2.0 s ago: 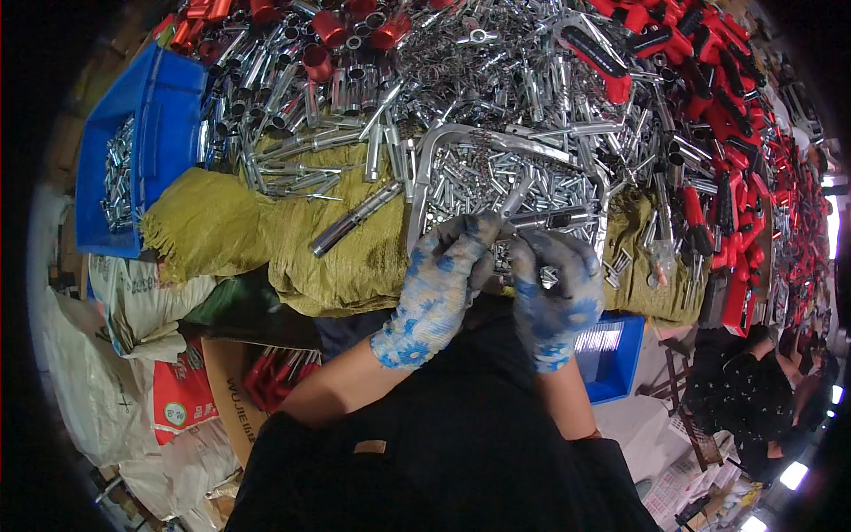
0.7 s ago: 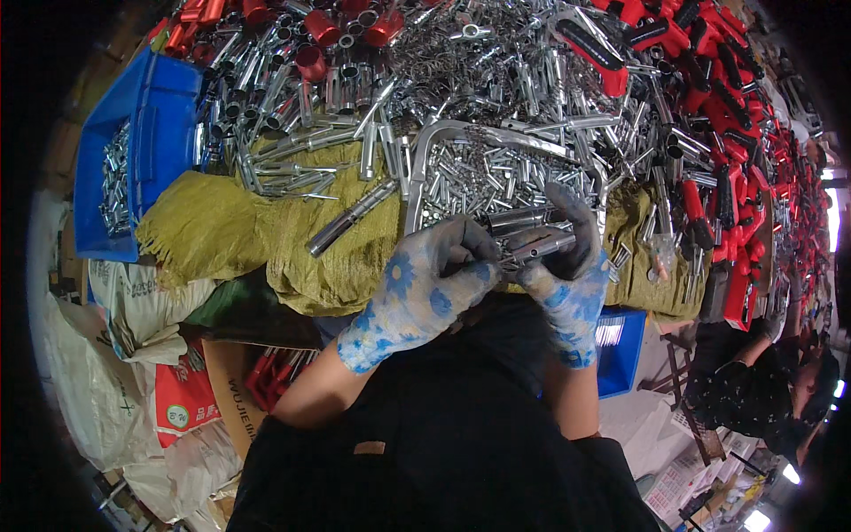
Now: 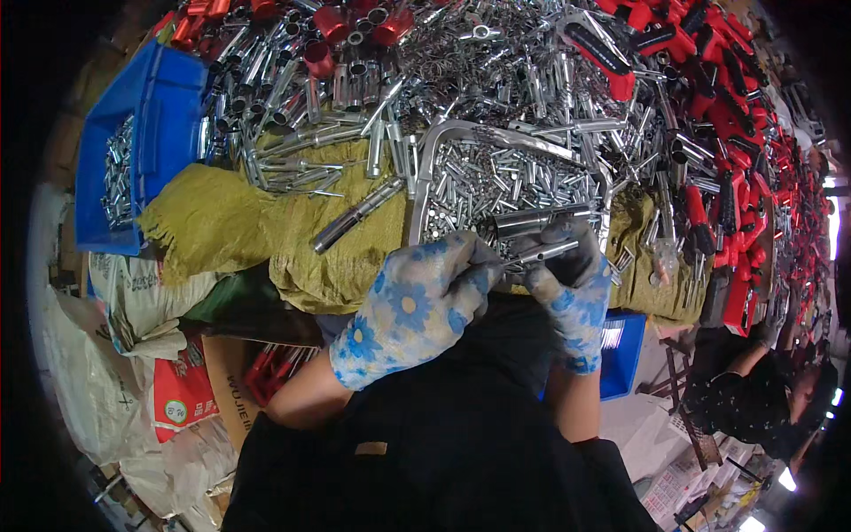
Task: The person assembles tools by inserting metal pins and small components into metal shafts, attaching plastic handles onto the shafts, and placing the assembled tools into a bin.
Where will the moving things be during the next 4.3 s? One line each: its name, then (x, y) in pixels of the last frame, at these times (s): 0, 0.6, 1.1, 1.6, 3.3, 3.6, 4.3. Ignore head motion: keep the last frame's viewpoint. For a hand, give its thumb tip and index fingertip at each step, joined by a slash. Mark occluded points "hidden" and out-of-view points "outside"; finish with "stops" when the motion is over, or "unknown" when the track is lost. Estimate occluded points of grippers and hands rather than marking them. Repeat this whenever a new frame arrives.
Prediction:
slim steel inner shaft: (541, 253) (541, 254) (459, 257) hidden hidden hidden (517, 250)
thin steel firing pin: hidden hidden hidden hidden (600, 206) (611, 217) (637, 242)
left hand: (492, 265)/(485, 269) (481, 284)/(481, 271) (440, 258)/(440, 262) (486, 278)/(478, 253) (344, 229)/(333, 190) (422, 248)/(419, 211) (489, 270)/(477, 280)
right hand: (532, 271)/(543, 232) (528, 271)/(543, 232) (509, 276)/(525, 228) (532, 284)/(537, 239) (600, 234)/(594, 223) (652, 248)/(639, 237) (673, 245)/(660, 231)

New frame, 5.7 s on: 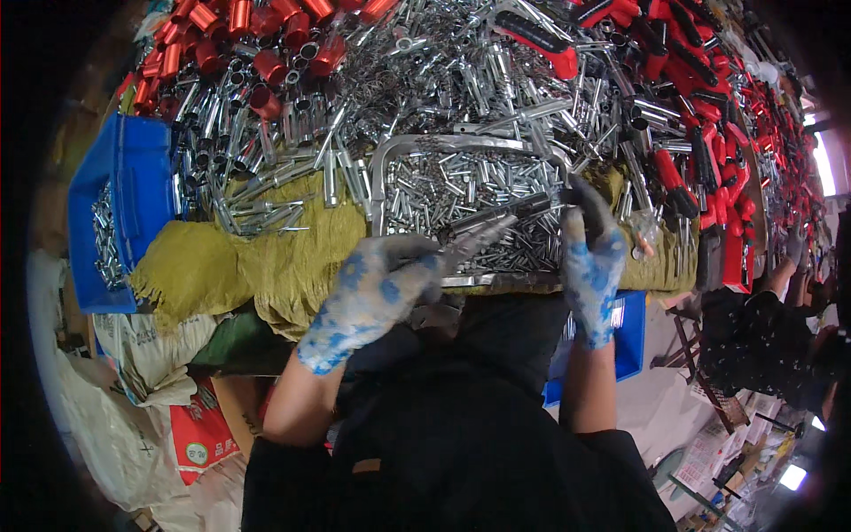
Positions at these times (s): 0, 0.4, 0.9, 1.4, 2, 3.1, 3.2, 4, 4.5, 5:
slim steel inner shaft: (476, 241) (424, 228) (451, 243) (428, 277) (421, 280) (426, 250) (429, 253) (450, 260) (534, 258) (485, 247)
wide steel outer tube: (505, 214) (495, 213) (539, 208) (495, 249) (474, 257) (466, 215) (471, 217) (518, 217) (600, 223) (525, 191)
left hand: (445, 265)/(445, 273) (393, 253)/(395, 262) (417, 264)/(415, 274) (410, 280)/(419, 259) (423, 254)/(430, 254) (455, 253)/(446, 231) (459, 256)/(450, 234) (483, 267)/(475, 233) (472, 235)/(474, 207) (505, 295)/(475, 267)
right hand: (556, 215)/(561, 191) (524, 230)/(532, 193) (585, 190)/(577, 173) (548, 225)/(539, 207) (523, 232)/(513, 222) (507, 230)/(510, 223) (498, 233)/(503, 224) (509, 234)/(494, 213) (631, 226)/(587, 199) (516, 227)/(513, 215)

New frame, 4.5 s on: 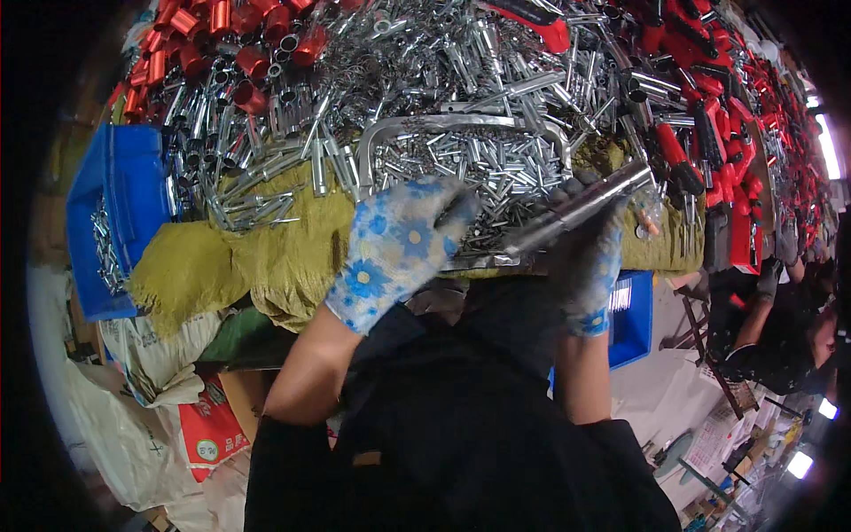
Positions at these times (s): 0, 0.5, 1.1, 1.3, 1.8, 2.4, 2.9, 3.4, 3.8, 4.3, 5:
slim steel inner shaft: (528, 239) (475, 230) (481, 263) (561, 169) (511, 184) (496, 196) (518, 181) (513, 177) (511, 182) (528, 193) (551, 162)
wide steel outer tube: (596, 199) (514, 169) (535, 193) (519, 261) (522, 285) (506, 286) (519, 281) (522, 280) (527, 291) (532, 269) (519, 229)
left hand: (460, 218)/(461, 188) (497, 280)/(467, 251) (434, 241)/(428, 217) (433, 214)/(437, 187) (434, 208)/(431, 179) (497, 239)/(477, 229) (470, 199)/(468, 194) (463, 219)/(468, 202) (487, 234)/(487, 222) (513, 246)/(501, 215) (511, 274)/(513, 241)
right hand: (631, 202)/(583, 174) (506, 207)/(505, 195) (546, 204)/(515, 190) (575, 198)/(529, 186) (539, 226)/(499, 225) (532, 237)/(505, 204) (544, 214)/(503, 207) (543, 204)/(500, 195) (551, 211)/(488, 210) (561, 227)/(485, 208) (555, 199)/(518, 188)

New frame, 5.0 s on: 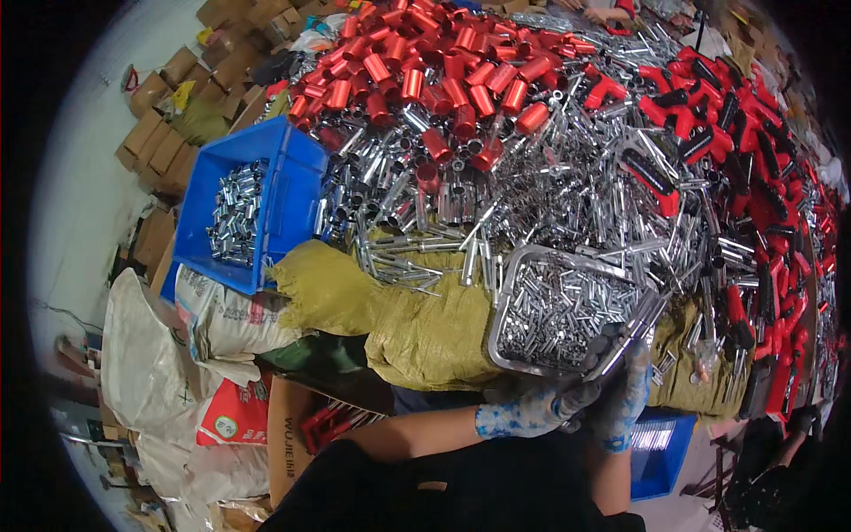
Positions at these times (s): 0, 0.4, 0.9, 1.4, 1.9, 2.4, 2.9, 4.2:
slim steel inner shaft: (648, 314) (595, 314) (579, 343) (573, 355) (573, 358) hidden hidden hidden
wide steel outer tube: (613, 356) (584, 389) (576, 403) (575, 410) (579, 397) (530, 418) (610, 399) (618, 393)
red metal sleeve: (428, 177) (462, 207) (515, 258) (549, 325) (547, 318) (505, 399) (632, 343) (633, 341)
red and black plastic handle: (650, 178) (650, 178) (650, 178) (650, 178) (650, 178) (650, 178) (650, 178) (678, 187)
left hand: (597, 387)/(601, 365) (444, 184)/(424, 161) (484, 268)/(485, 242) (509, 325)/(529, 292) (546, 323)/(542, 274) (504, 430)/(552, 386) (609, 286)/(624, 266) (673, 196)/(671, 167)
right hand: (643, 341)/(621, 327) (618, 348)/(590, 346) (592, 367)/(561, 373) (580, 383)/(555, 376) (576, 386)/(557, 375) (522, 423)/(514, 412) (631, 350)/(605, 358) (629, 349)/(619, 346)

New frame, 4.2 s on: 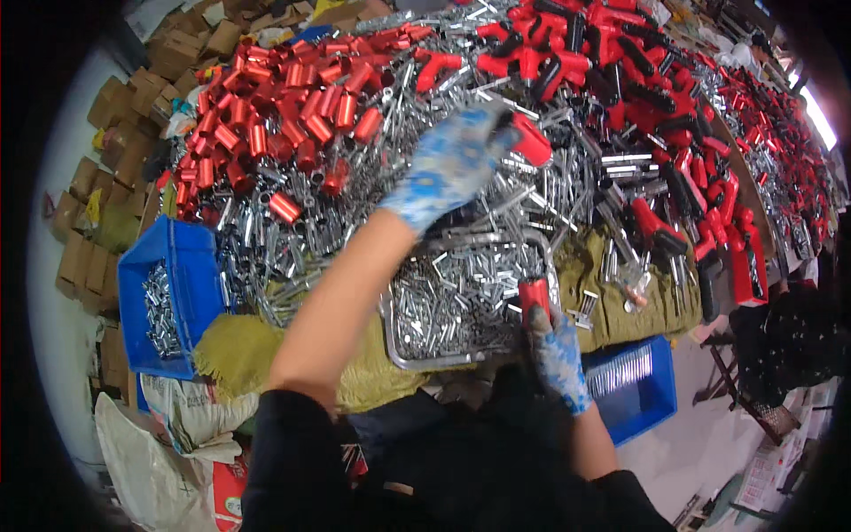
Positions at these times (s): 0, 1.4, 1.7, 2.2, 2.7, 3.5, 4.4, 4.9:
wide steel outer tube: (540, 356) hidden (498, 422) (493, 406) (508, 409) (473, 434) (572, 411) (611, 397)
red metal sleeve: (535, 301) (484, 345) (471, 370) (469, 353) (483, 361) (453, 370) (588, 367) (637, 350)
red and black plastic handle: (516, 133) (438, 290) (423, 291) (430, 279) (382, 313) (443, 244) (654, 242) (691, 257)
left hand: (509, 144)/(501, 117) (451, 289)/(409, 262) (443, 301)/(425, 248) (438, 282)/(421, 245) (286, 267)/(384, 272) (440, 275)/(443, 210) (667, 287)/(663, 224) (695, 268)/(703, 222)
right hand: (529, 311)/(526, 310) (473, 358)/(489, 327) (490, 373)/(462, 387) (469, 364)/(461, 356) (504, 363)/(466, 379) (457, 408)/(437, 390) (556, 391)/(549, 374) (622, 404)/(598, 385)

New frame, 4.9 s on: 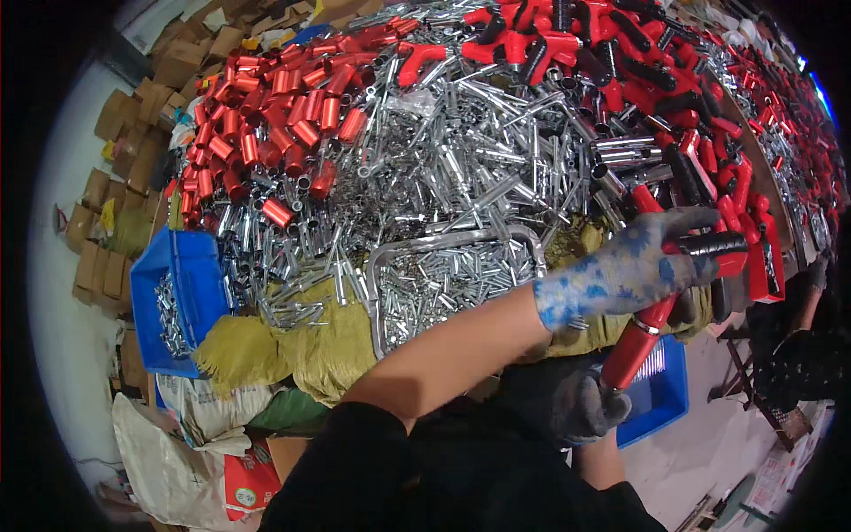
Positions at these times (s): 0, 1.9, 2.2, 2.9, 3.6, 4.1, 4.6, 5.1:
wide steel outer tube: (604, 403) (533, 333) (499, 324) (513, 336) (526, 374) (531, 372) (529, 409) hidden
red metal sleeve: (629, 355) (609, 355) (578, 343) (582, 354) (585, 385) (588, 377) (588, 406) hidden
red and black plastic handle: (691, 253) hidden hidden (648, 388) (654, 415) (665, 388) (696, 422) (511, 377)
short steel end cap: hidden hidden hidden (249, 344) (417, 367) (438, 372) (484, 413) hidden
left hand: (695, 267)/(706, 212) (413, 375)/(423, 335) (183, 278)/(173, 260) (252, 349)/(241, 326) (432, 384)/(426, 329) (436, 387)/(442, 326) (497, 414)/(504, 393) (447, 359)/(447, 337)
right hand: (616, 410)/(590, 390) (505, 342)/(506, 317) (471, 336)/(484, 304) (477, 343)/(481, 322) (482, 384)/(499, 350) (488, 382)/(507, 348) (491, 408)/(503, 380) (506, 390)/(513, 372)

